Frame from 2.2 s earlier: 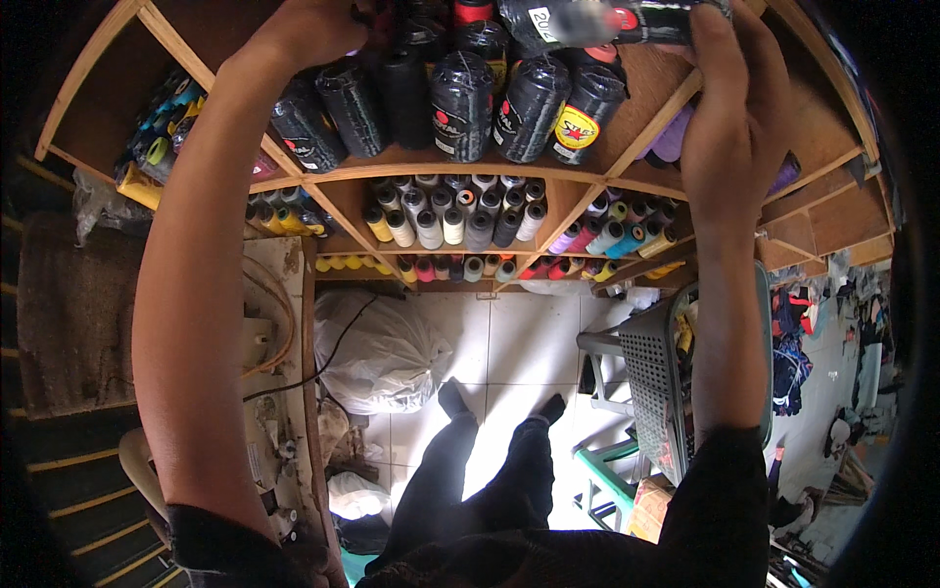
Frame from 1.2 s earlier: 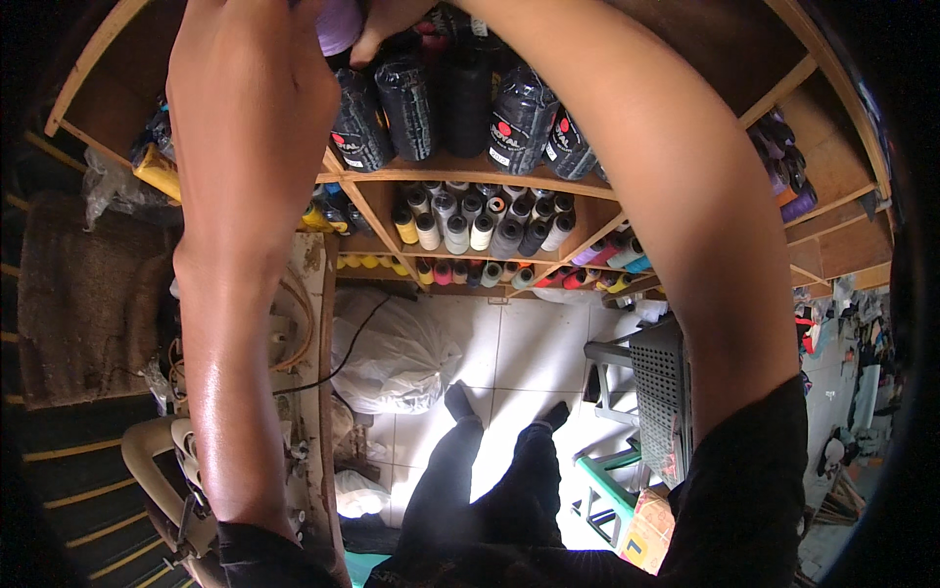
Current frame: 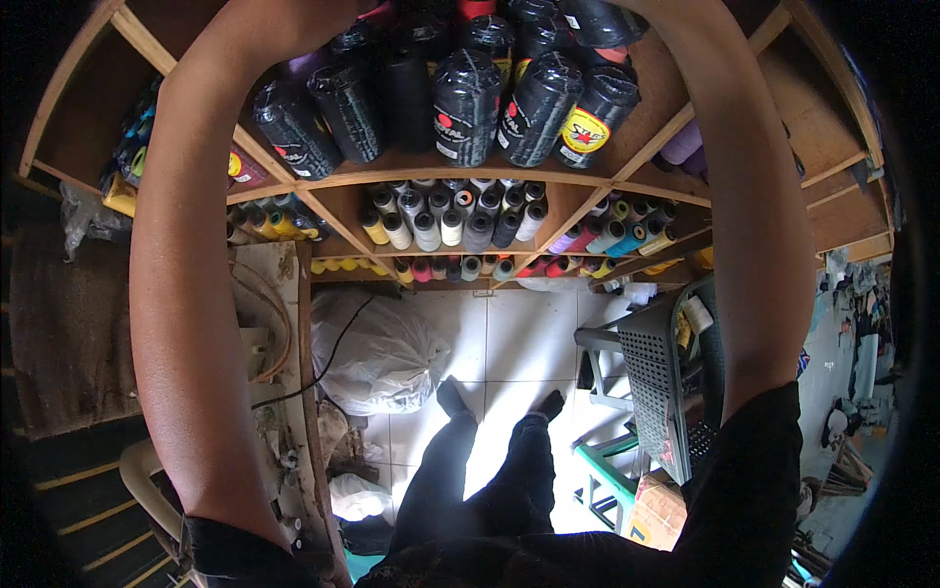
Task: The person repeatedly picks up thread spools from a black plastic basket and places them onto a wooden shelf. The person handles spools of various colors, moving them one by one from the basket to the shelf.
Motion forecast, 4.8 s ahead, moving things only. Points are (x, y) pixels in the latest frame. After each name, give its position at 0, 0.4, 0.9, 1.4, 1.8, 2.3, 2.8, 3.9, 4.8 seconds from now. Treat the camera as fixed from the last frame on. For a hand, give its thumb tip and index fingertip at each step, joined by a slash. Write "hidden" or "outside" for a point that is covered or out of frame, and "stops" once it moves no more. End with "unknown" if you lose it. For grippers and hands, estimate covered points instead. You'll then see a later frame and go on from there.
black wrapped Royal thread spool: (599, 21) (675, 64) (799, 266) (780, 299) (769, 342) (753, 407) (628, 414) (623, 401) (623, 401)
black wrapped Star thread spool: (420, 37) (417, 26) (413, 16) (393, 17) (281, 6) (654, 360) hidden hidden (716, 363)
yellow thread spool: hidden hidden hidden hidden hidden (681, 335) (681, 335) (671, 334) (746, 374)
left hand: outside (433, 22)/(419, 1) (401, 42)/(411, 11) (380, 13)/outside (250, 24)/outside (680, 313)/(649, 289) (669, 335)/(672, 321) (677, 346)/(668, 324) (733, 390)/(740, 350)
right hand: outside (633, 63)/(629, 1) (789, 272)/(807, 206) (772, 311)/(789, 260) (772, 336)/(789, 292) (758, 397)/(768, 386) (650, 415)/(668, 408) (650, 338)/(658, 347) (719, 403)/(729, 372)

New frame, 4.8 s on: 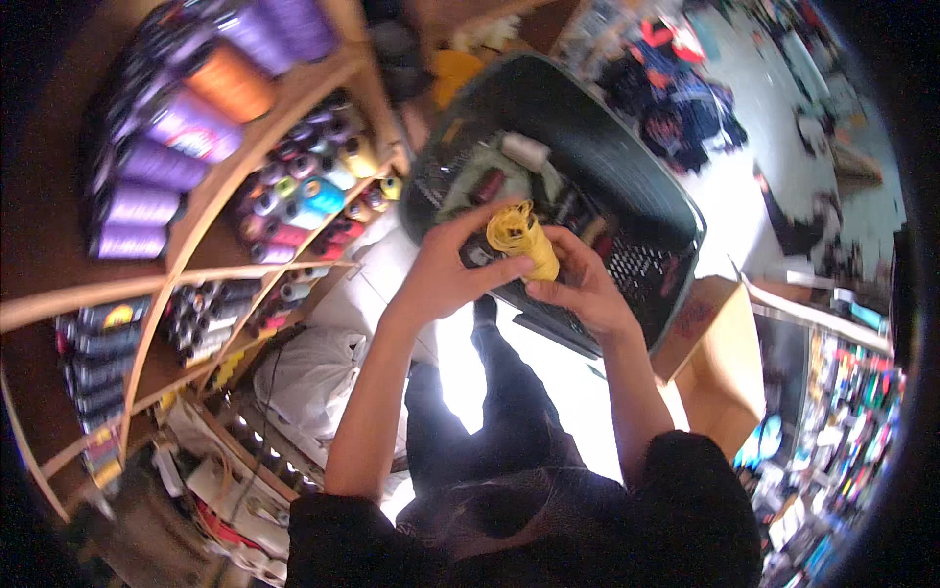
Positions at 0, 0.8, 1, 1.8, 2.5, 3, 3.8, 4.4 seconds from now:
black wrapped Star thread spool: (482, 250) (127, 468) (129, 484) (142, 404) (94, 440) (128, 473) (449, 389) (478, 319)
yellow thread spool: (524, 243) (68, 418) (57, 378) (68, 335) stops
black wrapped Star thread spool: (78, 273) (78, 273) (78, 273) (78, 273) (64, 328) (57, 381) (490, 349) (502, 290)
beige thread spool: (592, 231) (592, 231) (592, 231) (592, 231) (592, 231) (592, 231) (592, 231) (567, 238)
left hand: (525, 271)/(514, 204) (122, 442)/(91, 436) (107, 455)/(105, 455) (147, 400)/(132, 385) (74, 451)/(55, 426) (106, 494)/(86, 442) (450, 387)/(458, 369) (483, 303)/(479, 299)
right hand: (525, 292)/(529, 235) (79, 421)/(51, 386) (37, 360)/(23, 348) (63, 321)/(55, 306) (73, 275)/(73, 241) (43, 364)/(27, 349) (492, 325)/(488, 299) (575, 224)/(584, 224)

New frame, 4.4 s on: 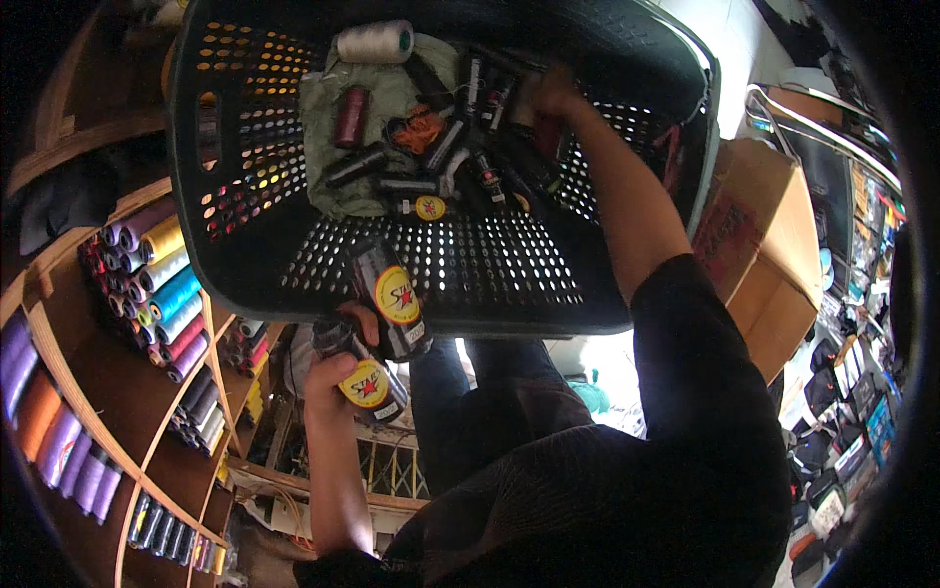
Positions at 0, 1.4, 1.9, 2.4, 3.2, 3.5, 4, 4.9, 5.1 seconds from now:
black wrapped Star thread spool: (361, 375) (255, 532) (236, 541) (245, 541) (244, 552) (237, 543) (228, 530) (277, 492) (265, 496)
black wrapped Star thread spool: (391, 298) (221, 506) (201, 520) (211, 520) (211, 537) (205, 530) (197, 522) (254, 440) (239, 428)
beige thread spool: (526, 100) outside (129, 540) (121, 524) hidden hidden hidden hidden hidden
black wrapped Star thread spool: (162, 523) (162, 523) (162, 523) (162, 523) (162, 520) (160, 511) (172, 528) (388, 233) (581, 110)
left hand: (349, 365)/(365, 326) (257, 539)/(246, 520) (234, 548)/(220, 524) (241, 548)/(228, 524) (240, 558)/(226, 536) (232, 545)/(222, 531) (216, 529)/(207, 520) (272, 501)/(266, 464) (249, 506)/(244, 453)
right hand: (524, 83)/(538, 77) (126, 562)/(120, 578) (108, 511)/(92, 503) (106, 497)/(89, 486) (165, 548)/(150, 539) (164, 537)/(148, 529) (180, 553)/(172, 546) (349, 342)/(416, 220) (551, 126)/(615, 72)

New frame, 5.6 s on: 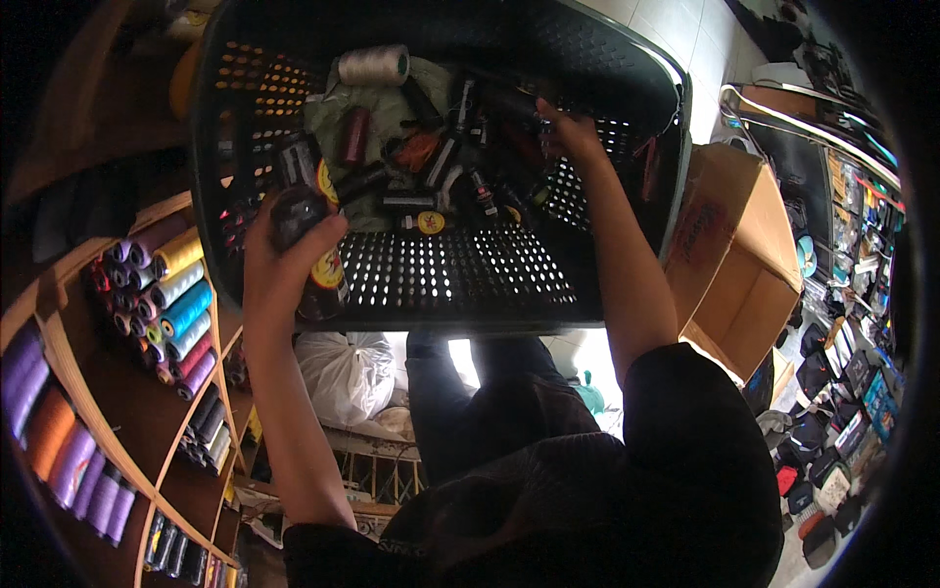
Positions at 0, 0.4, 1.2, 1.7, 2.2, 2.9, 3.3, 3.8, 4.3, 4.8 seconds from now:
black wrapped Star thread spool: (311, 253) (323, 202) (302, 367) (273, 562) (266, 568) (241, 545) (253, 554) (267, 561) (305, 539) (297, 288)
black wrapped Star thread spool: (305, 169) (315, 133) (265, 299) (235, 546) (233, 574) (216, 558) (223, 563) (235, 569) (267, 526) (257, 217)
black wrapped Star thread spool: (517, 106) (542, 130) (531, 102) stops
dark red thread spool: (521, 144) (521, 144) (552, 131) (216, 467) (183, 557) stops
black wrapped Royal thread spool: (173, 545) (173, 545) (173, 545) (173, 545) (173, 545) (173, 545) (168, 546) (179, 563) (319, 457) (500, 149)
left hand: (339, 222)/(318, 200) (339, 155)/(328, 152) (294, 349)/(292, 311) (279, 554)/(266, 526) (261, 576)/(245, 557) (225, 556)/(218, 547) (242, 563)/(231, 550) (261, 568)/(247, 552) (302, 533)/(295, 504) (338, 274)/(300, 244)
right hand: (533, 105)/(547, 119) (537, 188)/(546, 155) (548, 138)/(584, 131) (228, 496)/(194, 482) (191, 578)/(184, 576) (180, 585)/(171, 577) (180, 580)/(160, 568) outside/(176, 587) (298, 486)/(283, 418) (511, 141)/(532, 138)

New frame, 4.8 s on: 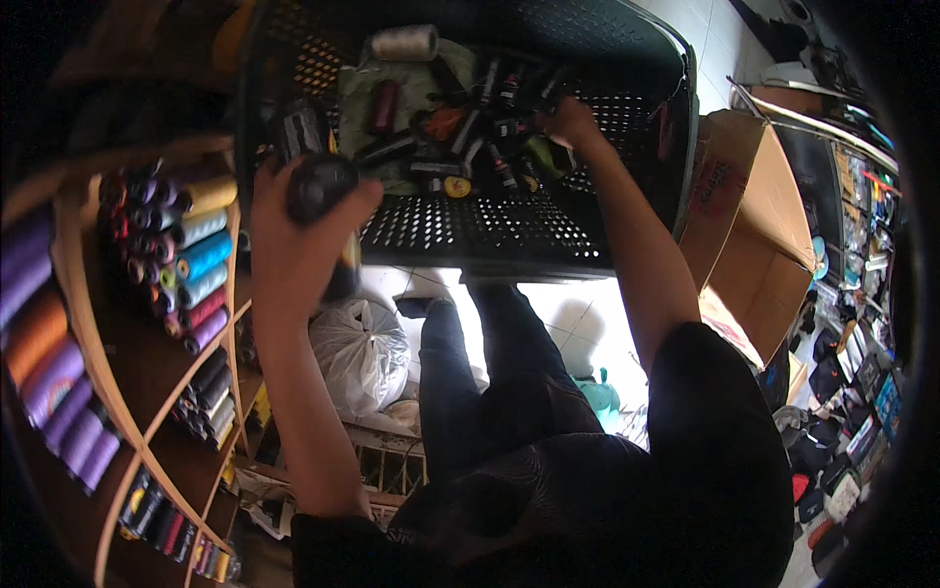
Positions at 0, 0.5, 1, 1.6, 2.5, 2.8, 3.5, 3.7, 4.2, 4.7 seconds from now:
black wrapped Star thread spool: (329, 213) (385, 156) (367, 171) stops
black wrapped Star thread spool: (301, 132) (352, 129) (356, 115) (356, 115) hidden hidden hidden hidden hidden hidden
lime green thread spool: (545, 156) (545, 156) (532, 146) (445, 235) (239, 487) (196, 547) (151, 519) stops
black wrapped Star thread spool: (132, 504) (132, 504) (132, 504) (132, 504) (132, 504) (132, 504) (118, 472) (124, 479) (221, 374) (542, 116)
left hand: (373, 193)/(336, 174) (386, 179)/(357, 149) (415, 187)/(422, 153) (439, 201)/(428, 181) (281, 456)/(240, 434) (212, 509)/(192, 516) (161, 490)/(157, 513) (161, 484)/(164, 507) (184, 454)/(184, 484) (369, 105)/(358, 81)
right hand: (532, 115)/(551, 116) (526, 129)/(547, 123) (535, 153)/(538, 148) (510, 161)/(532, 146) (253, 462)/(226, 419) (217, 525)/(183, 518) (146, 460)/(124, 429) (150, 465)/(128, 435) (272, 377)/(260, 315) (532, 139)/(554, 137)

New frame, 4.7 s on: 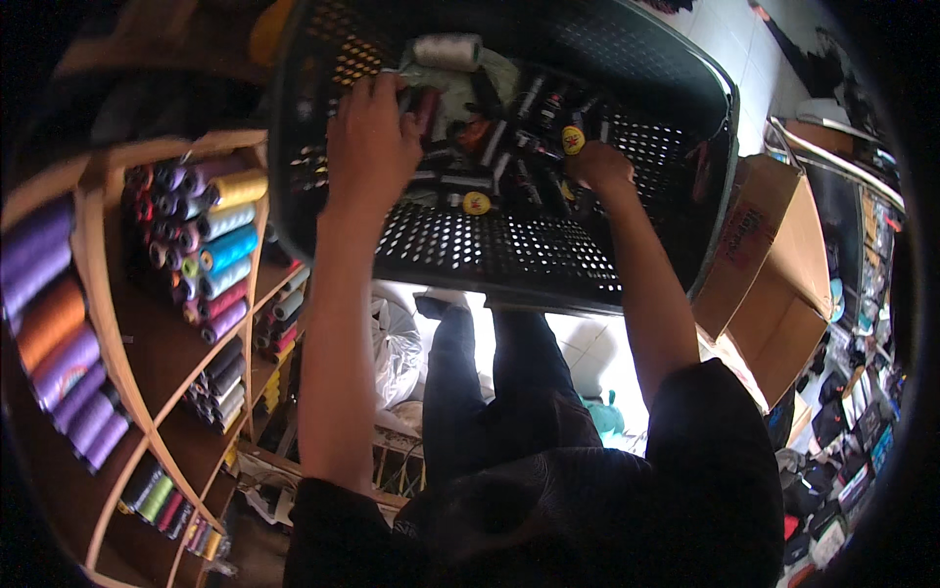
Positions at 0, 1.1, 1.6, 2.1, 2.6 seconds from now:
black wrapped Star thread spool: (579, 140) (592, 149) (572, 191) stops
maroon wrapped thread spool: (425, 112) (464, 103) (275, 348) (147, 469) (121, 433)
left hand: (408, 118)/(399, 91) (478, 122)/(448, 87) (309, 372)/(239, 338) (191, 496)/(182, 502) (180, 460)/(190, 500)
right hand: (566, 161)/(588, 161) (572, 164)/(605, 156) (314, 360)/(271, 314) (174, 475)/(145, 462) (147, 438)/(122, 422)

